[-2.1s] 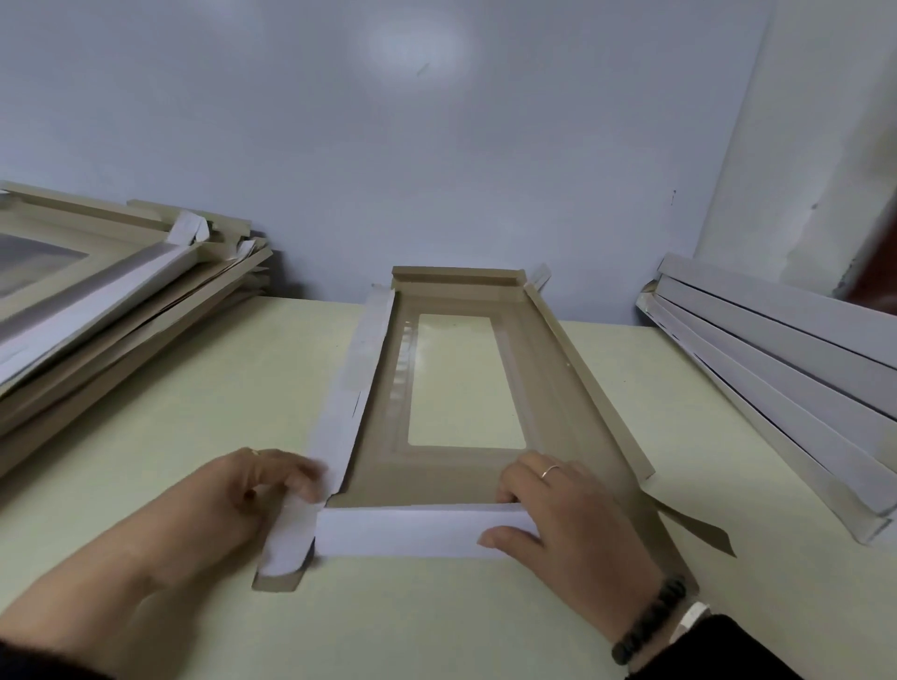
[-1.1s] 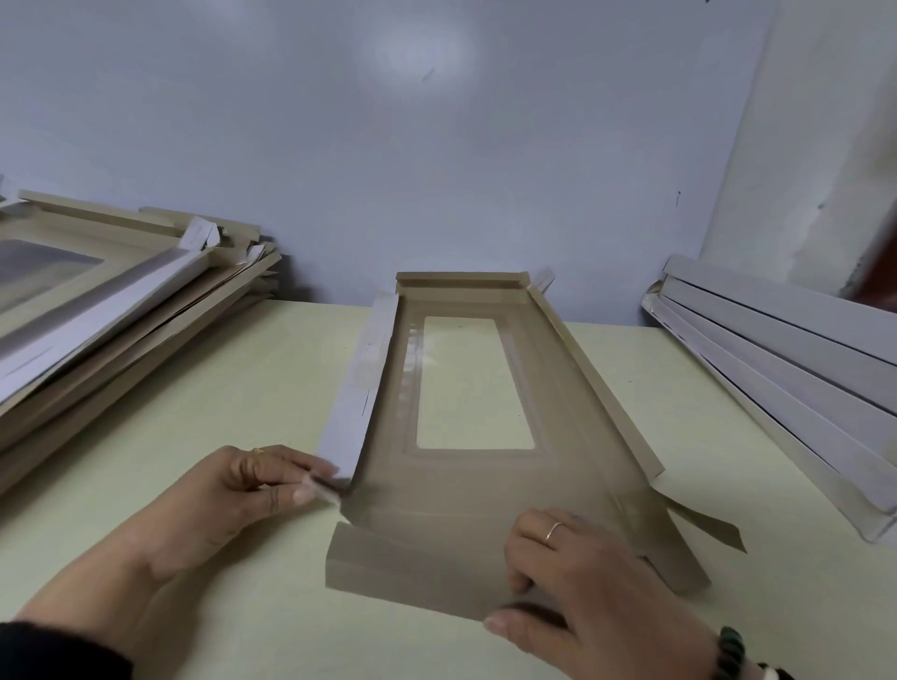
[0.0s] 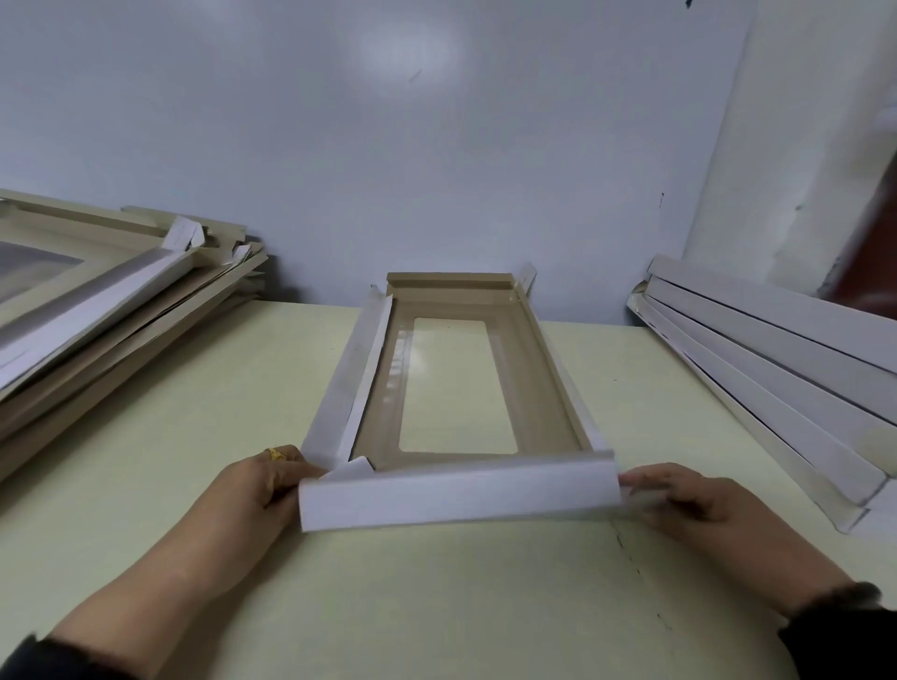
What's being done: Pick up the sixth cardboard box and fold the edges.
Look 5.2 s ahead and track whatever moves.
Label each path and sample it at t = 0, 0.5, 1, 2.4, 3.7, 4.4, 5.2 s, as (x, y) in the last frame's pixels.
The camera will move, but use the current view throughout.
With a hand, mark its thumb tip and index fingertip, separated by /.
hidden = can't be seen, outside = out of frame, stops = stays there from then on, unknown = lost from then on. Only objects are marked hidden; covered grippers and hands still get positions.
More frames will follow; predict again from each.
left hand: (315, 481)/(340, 517) (303, 494)/(369, 486) (285, 525)/(356, 485) (344, 504)/(355, 477) (473, 547)/(456, 567) (447, 514)/(401, 510) (349, 503)/(345, 524)
right hand: (639, 520)/(622, 518) (610, 506)/(611, 495) (616, 575)/(586, 510) (583, 507)/(600, 488) (531, 515)/(576, 536) (541, 498)/(581, 532) (532, 493)/(570, 537)

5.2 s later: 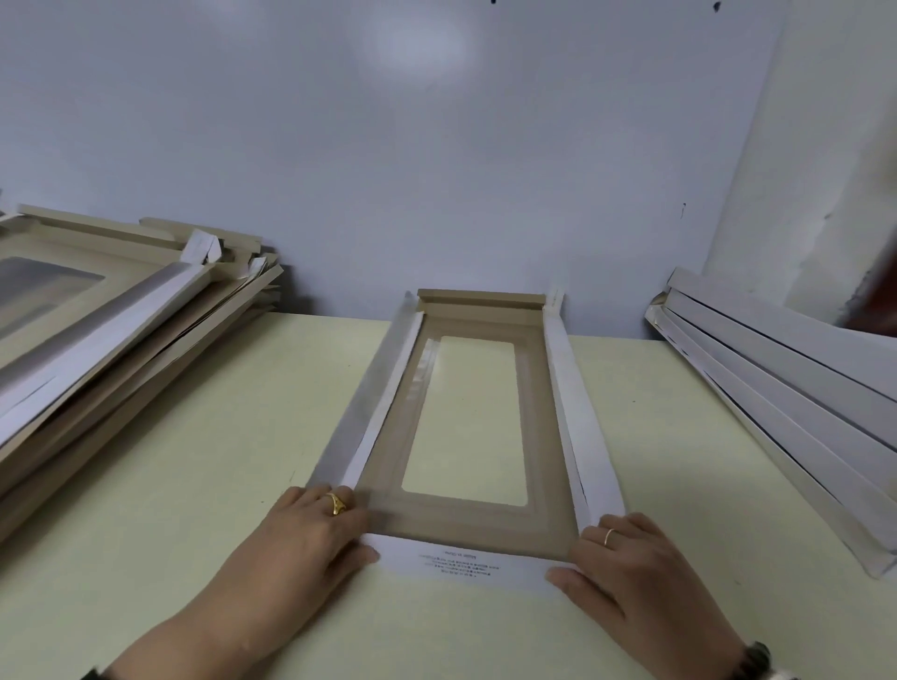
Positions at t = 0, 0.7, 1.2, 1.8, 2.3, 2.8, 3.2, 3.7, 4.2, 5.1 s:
windowed cardboard box lid: (471, 423) (432, 433) (467, 437) (401, 416) (466, 407) (478, 397) (474, 397) stops
left hand: (370, 542)/(366, 560) (494, 636)/(474, 597) (282, 521)/(332, 499) (449, 590)/(485, 521) (387, 502)/(402, 522) (462, 505)/(463, 487) (440, 575)/(454, 582) (387, 552)/(407, 563) (368, 522)/(393, 519) (410, 486)/(398, 512)
right hand: (555, 540)/(591, 579) (480, 571)/(483, 573) (563, 524)/(576, 525) (520, 616)/(543, 586) (518, 546)/(523, 490) (523, 602)/(552, 542) (522, 616)/(488, 592) (572, 565)/(550, 567) (550, 561)/(570, 536) (544, 487)/(545, 492)

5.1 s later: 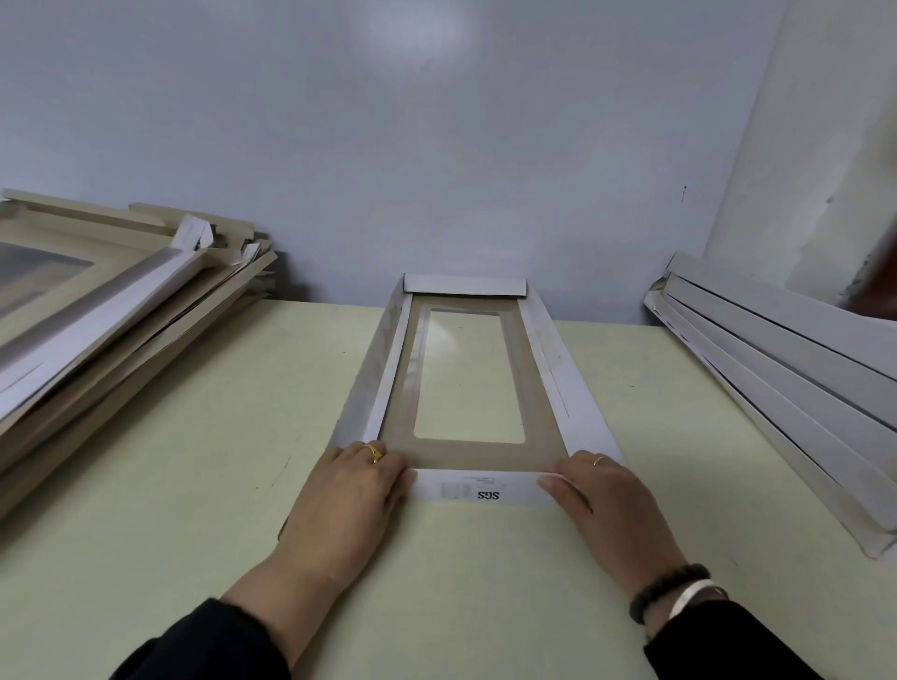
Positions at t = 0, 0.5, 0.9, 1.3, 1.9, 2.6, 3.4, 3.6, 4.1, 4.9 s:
left hand: (406, 471)/(394, 497) (439, 474)/(417, 418) (431, 468)/(421, 488) (438, 501)/(441, 458) (348, 426)/(361, 441) (309, 508)/(328, 503) (338, 485)/(393, 471) (308, 500)/(395, 478) (325, 495)/(356, 503) (357, 487)/(346, 497)
right hand: (542, 471)/(543, 476) (522, 475)/(514, 428) (538, 533)/(548, 512) (508, 540)/(532, 503) (552, 510)/(542, 518) (572, 605)/(572, 609) (644, 516)/(592, 493) (634, 496)/(611, 490) (634, 504)/(609, 502) (593, 498)/(609, 500)

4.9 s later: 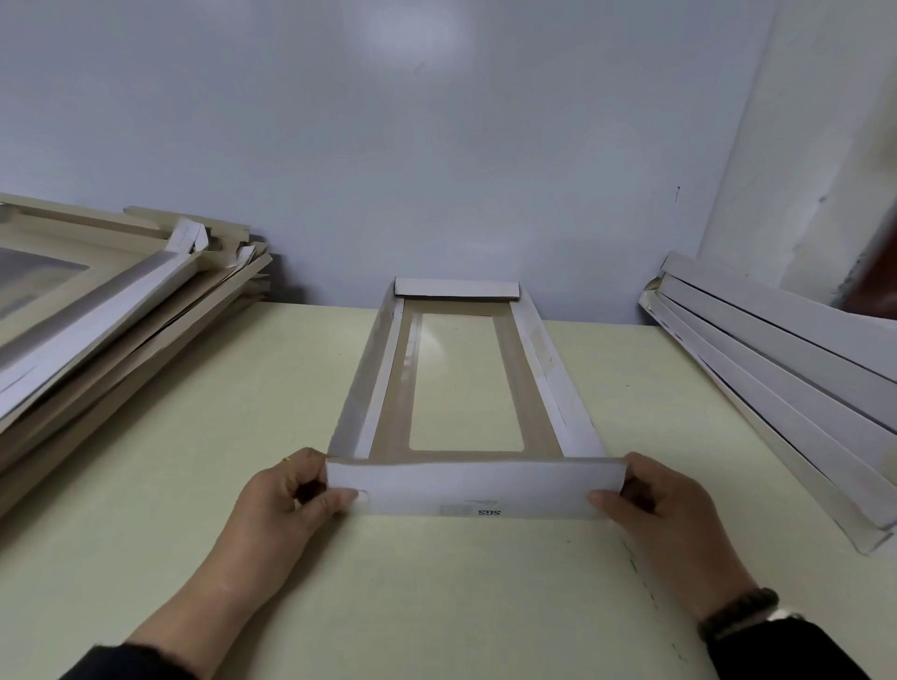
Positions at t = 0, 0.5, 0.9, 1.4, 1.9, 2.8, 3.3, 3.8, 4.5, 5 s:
windowed cardboard box lid: (462, 386) (461, 386) (463, 388) (447, 398) (447, 397) (450, 399) (452, 400) (452, 390) (460, 384) (491, 387)
left hand: (352, 489)/(341, 498) (371, 504)/(380, 452) (366, 507)/(366, 512) (452, 555)/(433, 558) (453, 564)/(434, 559) (452, 567)/(440, 555) (454, 556)/(436, 559) (436, 530)/(403, 542) (394, 494)/(375, 510) (486, 523)/(524, 479)
right hand: (587, 497)/(603, 500) (575, 514)/(567, 482) (562, 513)/(587, 518) (501, 537)/(515, 535) (521, 546)/(547, 538) (517, 491)/(519, 490) (497, 554)/(568, 532) (555, 525)/(581, 523) (571, 516)/(590, 505) (532, 523)/(510, 511)

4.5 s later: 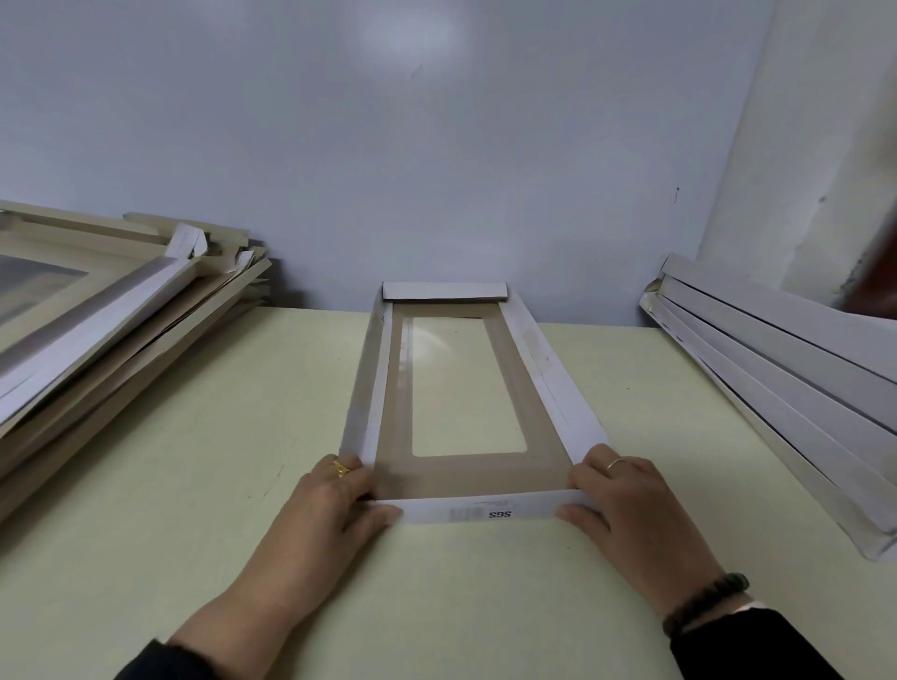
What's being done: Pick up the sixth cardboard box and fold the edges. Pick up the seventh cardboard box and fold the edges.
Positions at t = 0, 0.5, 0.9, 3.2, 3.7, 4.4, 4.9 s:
windowed cardboard box lid: (458, 388) (489, 391) (496, 392) hidden hidden hidden hidden
windowed cardboard box blank: (28, 294) (28, 294) (28, 294) (28, 294) hidden hidden (451, 418)
left hand: (392, 500)/(373, 516) (484, 529)/(522, 485) (458, 508)/(476, 453) unknown
right hand: (571, 521)/(590, 510) (531, 529)/(509, 517) (454, 592)/(496, 559) unknown

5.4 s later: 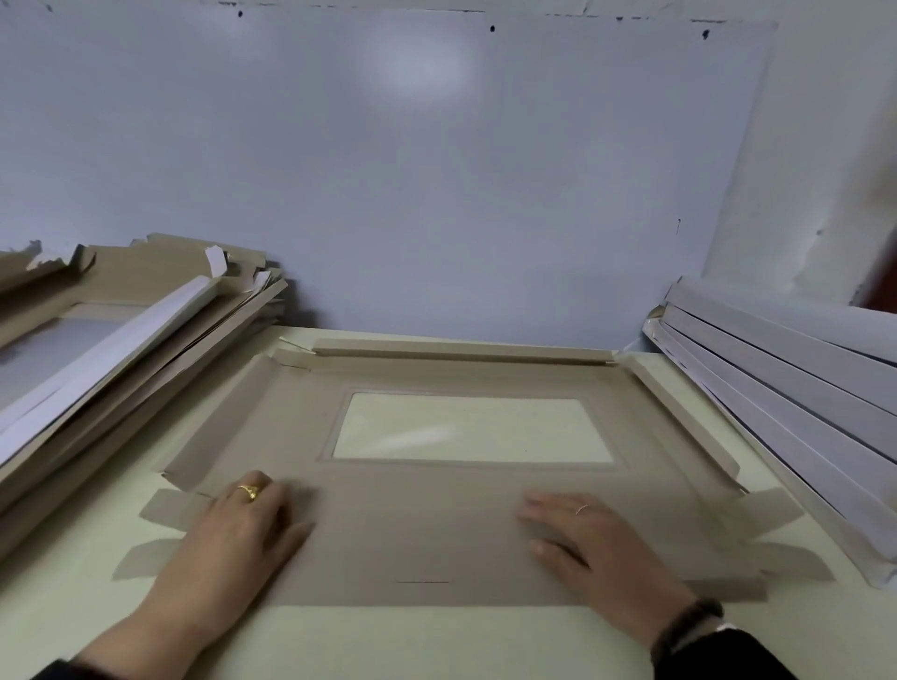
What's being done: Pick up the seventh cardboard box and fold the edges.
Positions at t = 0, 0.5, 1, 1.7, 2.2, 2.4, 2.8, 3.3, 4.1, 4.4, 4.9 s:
left hand: (320, 512)/(303, 522) (258, 486)/(225, 455) (364, 585)/(365, 539) (410, 540)/(411, 503) (385, 498)/(392, 452) (316, 486)/(319, 440) (251, 506)/(264, 470) (357, 554)/(381, 506) (243, 502)/(187, 539) (240, 502)/(219, 504) (471, 508)/(472, 459)
right hand: (524, 529)/(507, 493) (688, 491)/(741, 471) (592, 610)/(595, 547) (549, 532)/(555, 494) (571, 503)/(559, 457) (647, 501)/(635, 458) (735, 505)/(737, 475) (613, 550)/(603, 522) (687, 503)/(723, 527) (679, 496)/(690, 484) (476, 527)/(468, 495)

